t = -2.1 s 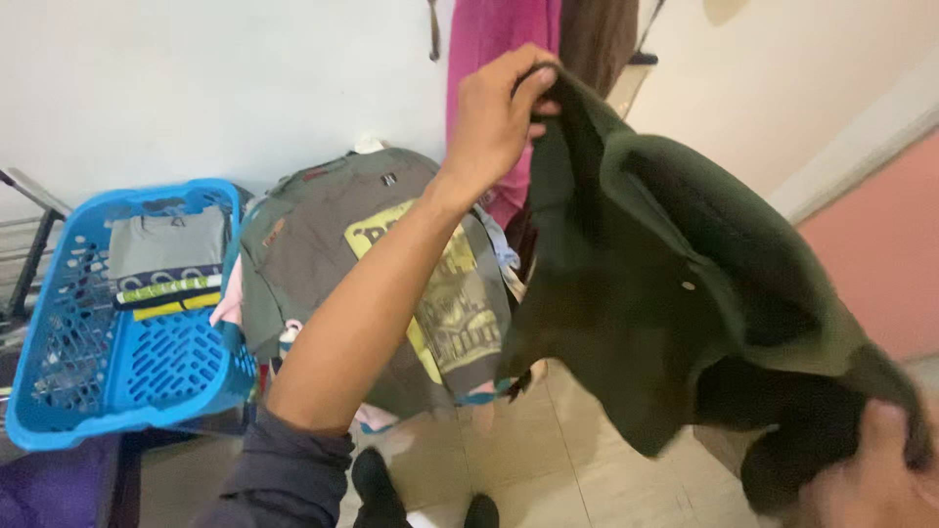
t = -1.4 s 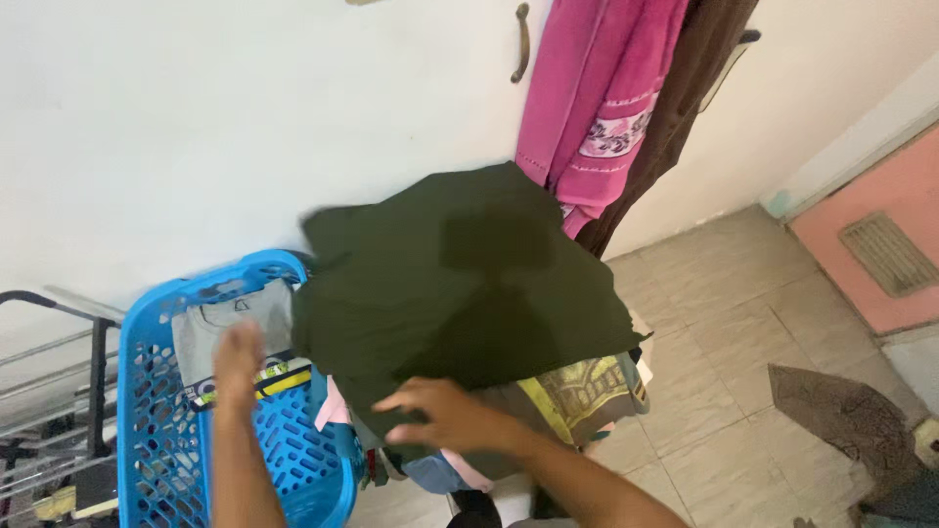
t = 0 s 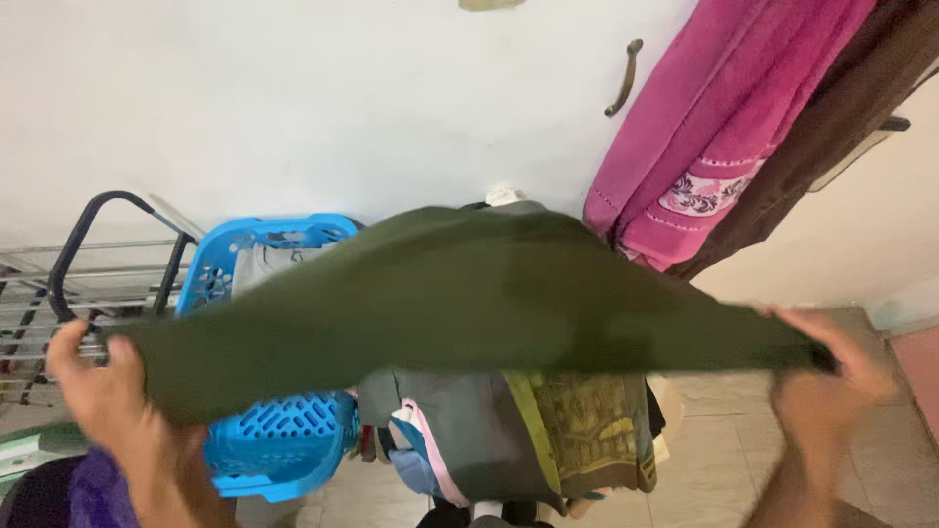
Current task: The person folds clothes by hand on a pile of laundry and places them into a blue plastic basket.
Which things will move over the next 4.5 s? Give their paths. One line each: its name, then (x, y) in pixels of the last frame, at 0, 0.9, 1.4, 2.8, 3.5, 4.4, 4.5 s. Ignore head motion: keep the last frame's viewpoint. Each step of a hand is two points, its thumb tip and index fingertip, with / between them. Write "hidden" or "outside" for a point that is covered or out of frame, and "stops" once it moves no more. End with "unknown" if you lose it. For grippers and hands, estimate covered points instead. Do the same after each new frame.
dark green T-shirt: (462, 301) (470, 253) (470, 326) (470, 264) (480, 287) (482, 294) (487, 292)
left hand: (146, 351)/(120, 342) (249, 358)/(222, 325) (306, 452)/(295, 429) (304, 272)/(299, 270) (301, 333)/(300, 336) (300, 354)/(290, 344) (297, 342)/(285, 337)
right hand: (785, 354)/(772, 319) (771, 278)/(743, 276) (679, 385)/(667, 371) (693, 226)/(700, 232) (655, 293)/(655, 300) (666, 311)/(674, 323) (677, 297)/(683, 306)

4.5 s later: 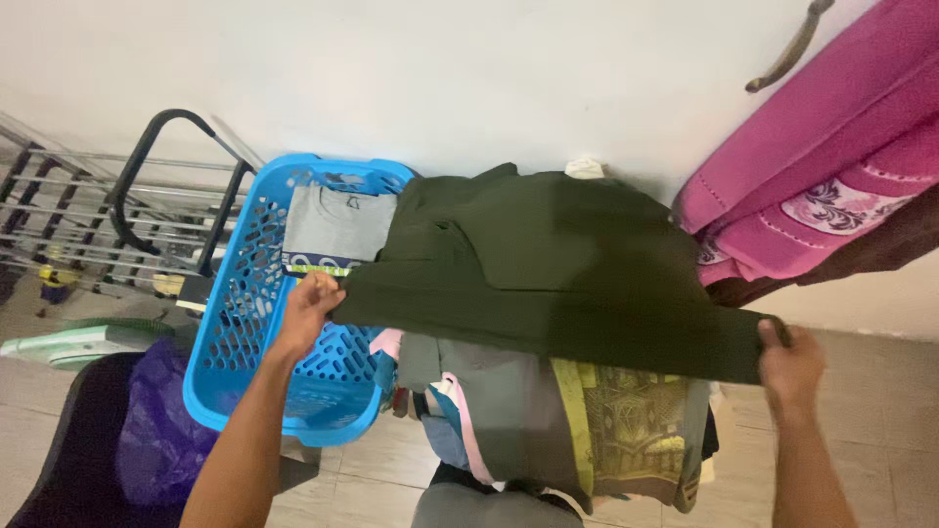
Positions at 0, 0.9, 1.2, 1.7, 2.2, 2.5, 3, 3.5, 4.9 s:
dark green T-shirt: (546, 276) (542, 282) (542, 281) (539, 283) (545, 289) (542, 294) (541, 298) (546, 292) (530, 298)
left hand: (344, 293)/(334, 286) (368, 305)/(372, 286) (359, 289)/(364, 274) (349, 317)/(365, 283) (350, 337)/(369, 296) (336, 339)/(357, 298) (354, 338)/(374, 299) (456, 349)/(417, 314) (373, 309)/(413, 328)
right hand: (764, 322)/(768, 333) (751, 355)/(748, 336) (766, 332)/(766, 309) (748, 351)/(745, 315) (767, 371)/(762, 320) (763, 371)/(760, 322) (731, 385)/(729, 335) (639, 352)/(691, 330) (464, 395)/(449, 377)

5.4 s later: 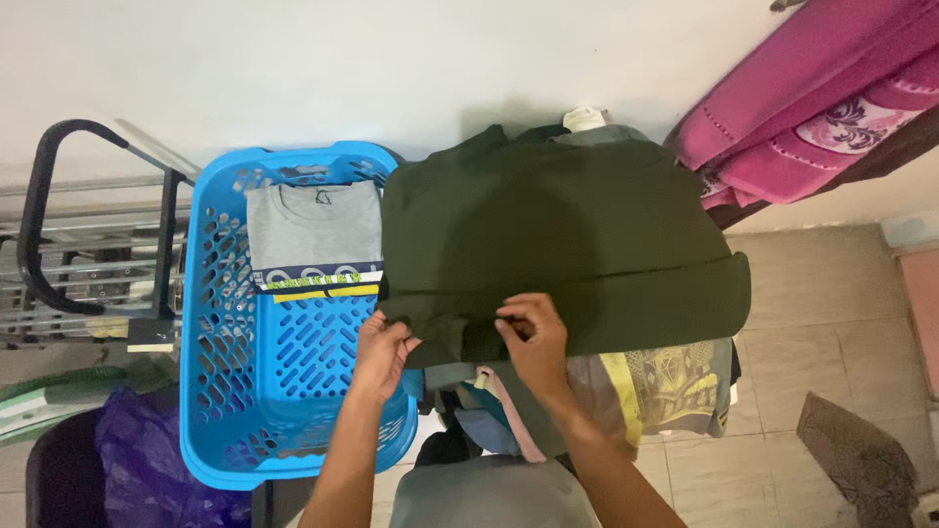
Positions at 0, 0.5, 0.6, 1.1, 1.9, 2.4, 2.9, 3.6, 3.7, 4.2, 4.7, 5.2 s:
dark green T-shirt: (555, 252) (565, 259) (565, 258) (567, 257) (554, 261) (569, 250) (559, 248) (544, 258) (551, 256) (582, 243) (570, 255) (565, 257)
left hand: (411, 321)/(411, 305) (417, 321)/(397, 294) (422, 328)/(411, 301) (423, 338)/(419, 298) (472, 316)/(439, 272) (515, 189)/(515, 169) (535, 138)/(525, 135) (625, 161)/(614, 145) (623, 150)/(616, 146) (626, 169)/(606, 143) (556, 184)/(547, 147) (485, 191)/(479, 167)
right hand: (499, 321)/(503, 312) (502, 316)/(507, 295) (499, 323)/(498, 300) (499, 335)/(506, 287) (660, 292)/(704, 266) (651, 170)/(659, 156) (656, 175)/(650, 180) (648, 180)/(659, 170) (648, 183)/(658, 181) (688, 156)/(699, 135) (632, 178)/(640, 155) (687, 198)/(689, 172)

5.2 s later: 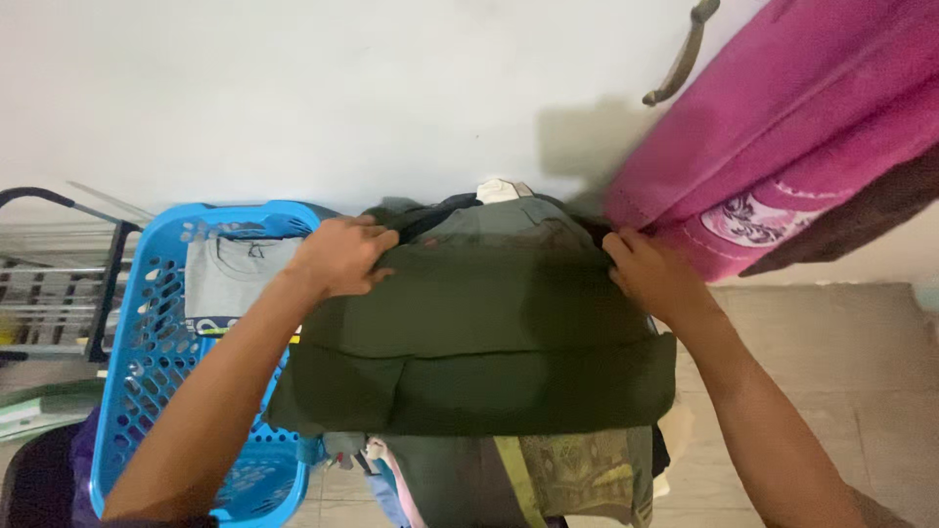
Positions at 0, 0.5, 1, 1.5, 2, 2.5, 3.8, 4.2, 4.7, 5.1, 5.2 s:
dark green T-shirt: (477, 340) (476, 352) (483, 366) (479, 370) (490, 367) (493, 365) (470, 362) (453, 377) (447, 354) (481, 337) (481, 333)
left hand: (393, 270)/(386, 245) (325, 324)/(325, 301) (306, 406)/(314, 379) (325, 361)/(324, 347) (346, 305)/(340, 304) (342, 303)/(332, 303) (325, 447)/(294, 404) (230, 369)/(224, 361) (277, 321)/(251, 290) (325, 372)/(314, 352) (328, 374)/(316, 361)
right hand: (616, 273)/(613, 247) (660, 316)/(655, 292) (677, 342)/(676, 320) (660, 316)/(664, 297) (695, 282)/(694, 297) (688, 297)/(679, 310) (604, 370)/(605, 345) (613, 337)/(626, 315) (628, 311)/(643, 290) (657, 376)/(670, 333) (671, 369)/(682, 346)

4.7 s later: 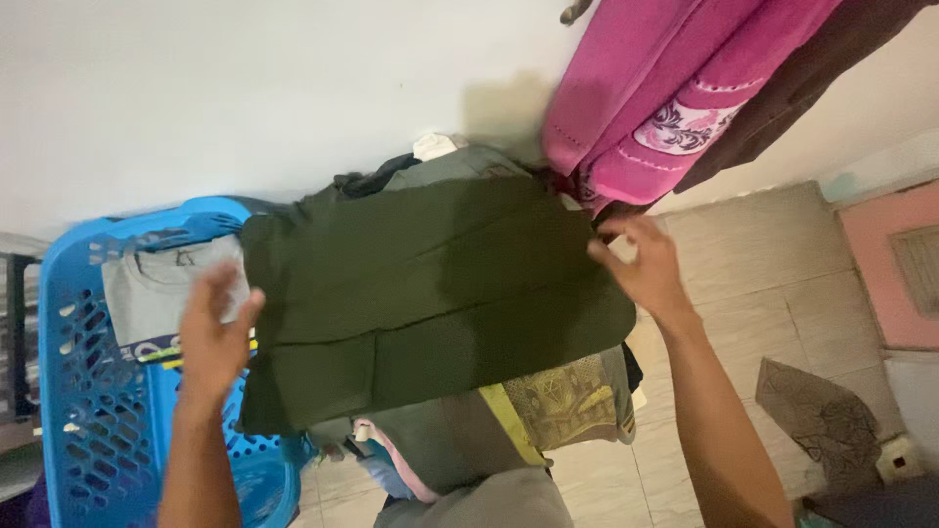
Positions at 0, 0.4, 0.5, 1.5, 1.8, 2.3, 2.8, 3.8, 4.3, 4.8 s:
dark green T-shirt: (433, 301) (463, 288) (462, 285) (445, 297) (451, 290) (452, 290) (449, 288) (438, 292) (459, 287) (445, 280)
left hand: (257, 291)/(225, 262) (312, 341)/(298, 322) (315, 343)/(301, 332) (261, 366)/(258, 367) (262, 356)/(253, 359) (268, 352)/(254, 358) (247, 356)/(240, 360) (353, 356)/(316, 317) (324, 250)/(311, 229) (322, 199)/(301, 187)
right hand: (598, 240)/(609, 218) (629, 304)/(637, 264) (641, 296)/(649, 273) (637, 294)/(634, 284) (642, 278)/(648, 273) (649, 294)/(672, 286) (653, 303)/(657, 271) (594, 303)/(628, 283) (595, 204)/(599, 209) (567, 187)/(580, 182)

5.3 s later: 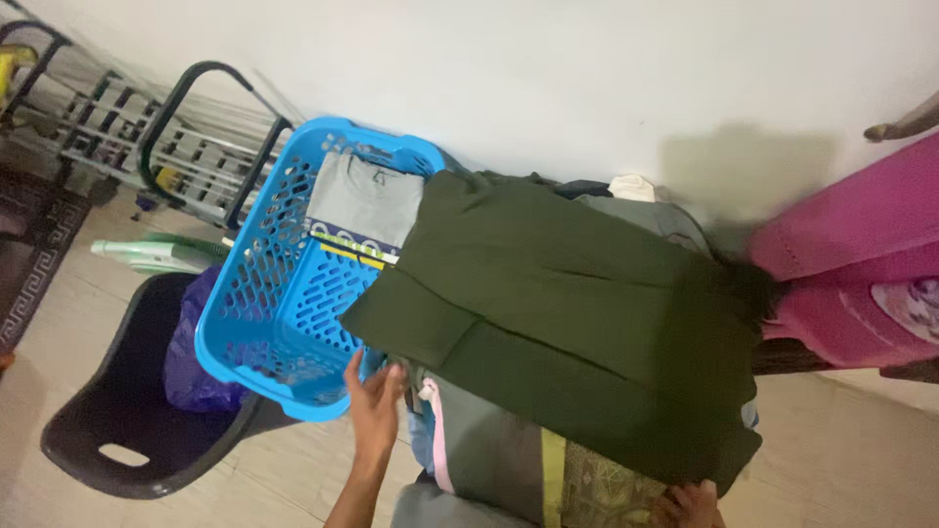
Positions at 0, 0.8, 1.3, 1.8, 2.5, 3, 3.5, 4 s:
dark green T-shirt: (558, 315) (544, 319) (583, 283) (593, 213) (543, 340) (543, 329) (566, 362) (564, 354)
left hand: (392, 373)/(366, 358) (387, 357)/(375, 326) (358, 214)/(322, 173) (323, 185)/(247, 127) (368, 376)/(316, 341) (350, 400)/(326, 366) (711, 275)/(703, 255) (712, 250)/(698, 238)
right hand: (708, 467)/(709, 493) (721, 455)/(708, 444) (927, 364)/(929, 354) outside (748, 489)/(765, 476) (705, 474)/(718, 479) (710, 501)/(712, 516) (677, 493)/(664, 482)

